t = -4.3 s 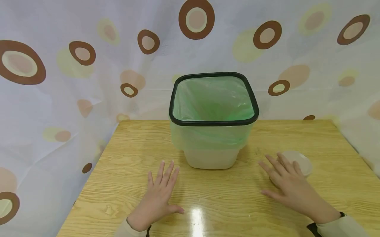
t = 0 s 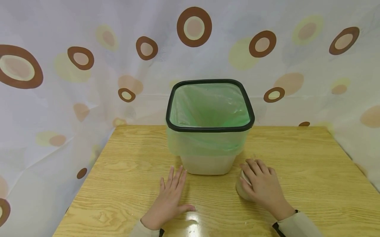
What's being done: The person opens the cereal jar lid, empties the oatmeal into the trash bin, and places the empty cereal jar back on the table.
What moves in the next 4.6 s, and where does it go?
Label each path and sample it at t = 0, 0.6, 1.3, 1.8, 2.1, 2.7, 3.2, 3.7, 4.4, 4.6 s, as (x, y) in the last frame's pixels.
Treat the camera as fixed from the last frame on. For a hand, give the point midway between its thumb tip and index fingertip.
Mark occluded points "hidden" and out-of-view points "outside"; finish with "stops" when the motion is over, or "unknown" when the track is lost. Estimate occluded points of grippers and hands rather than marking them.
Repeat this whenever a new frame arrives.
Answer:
clear jar of oatmeal: (249, 184) (242, 186) (235, 188) (231, 188) (228, 188) (224, 190) (222, 190) (220, 191) (217, 191) (216, 191)
round beige jar lid: (256, 174) (248, 177) (240, 179) (235, 180) (232, 181) (227, 182) (225, 182) (223, 183) (218, 183) (218, 183)
left hand: (195, 187) (196, 187) (198, 189) (201, 190) (202, 190) (205, 190) (207, 191) (210, 192) stops
right hand: (242, 168) (235, 171) (227, 174) (223, 175) (220, 176) (215, 176) (212, 177) (210, 177) (207, 178) (206, 178)

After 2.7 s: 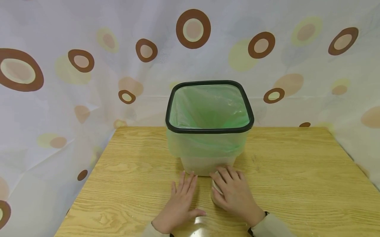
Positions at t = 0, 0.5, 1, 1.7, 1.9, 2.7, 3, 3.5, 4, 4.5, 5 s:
clear jar of oatmeal: (224, 191) (222, 191) (220, 192) (217, 192) (216, 192) (212, 194) stops
round beige jar lid: (227, 183) (225, 183) (222, 184) (218, 184) (218, 185) (215, 184) stops
left hand: (205, 191) (207, 192) (210, 193) (212, 194) (212, 194) (219, 185) (216, 183) (216, 183) unknown
right hand: (215, 177) (212, 178) (210, 178) (207, 179) (206, 180) (204, 177) (203, 177) (202, 179) stops

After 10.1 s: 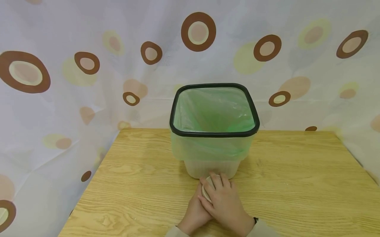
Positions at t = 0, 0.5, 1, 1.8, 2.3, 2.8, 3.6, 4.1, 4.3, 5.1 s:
round beige jar lid: (216, 190) (216, 192) (215, 191) (238, 186) (243, 187) (249, 189) (250, 193) (249, 195) (249, 196) (248, 200)
left hand: (218, 187) (220, 192) (221, 191) (222, 194) stops
right hand: (203, 184) (203, 190) (205, 192) (227, 184) (232, 183) (237, 185) (237, 191) (237, 193) (237, 195) (237, 199)

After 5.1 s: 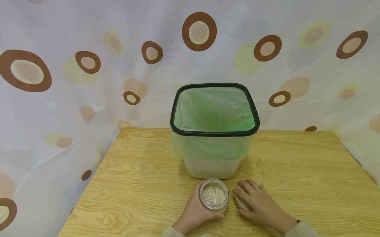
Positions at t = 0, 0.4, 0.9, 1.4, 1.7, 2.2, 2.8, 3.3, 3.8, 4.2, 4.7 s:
clear jar of oatmeal: (214, 197) (214, 197) (214, 198) (214, 198) (209, 196) (198, 194) (192, 192) (186, 188) (181, 185) (175, 182) (170, 177)
left hand: (219, 194) (219, 193) (220, 193) (220, 193) (216, 192) (205, 189) (198, 187) (193, 183) (188, 181) (183, 178) (179, 174)
right hand: (237, 198) (237, 201) (237, 204) (236, 203) (239, 191) (244, 180) (246, 181) (247, 180) (247, 172) (249, 167) (252, 153)

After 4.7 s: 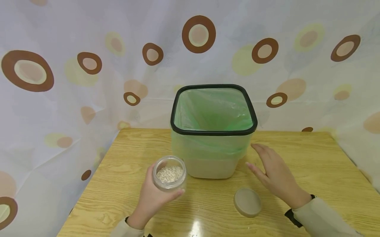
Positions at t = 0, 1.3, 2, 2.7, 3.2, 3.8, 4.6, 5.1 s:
clear jar of oatmeal: (170, 176) (165, 164) (161, 156) (156, 143) (155, 131) (155, 117) (160, 105) (166, 100)
left hand: (179, 172) (173, 160) (169, 153) (164, 140) (162, 127) (163, 115) (169, 102) (174, 99)
right hand: (251, 152) (251, 114) (251, 107) (250, 104) stops

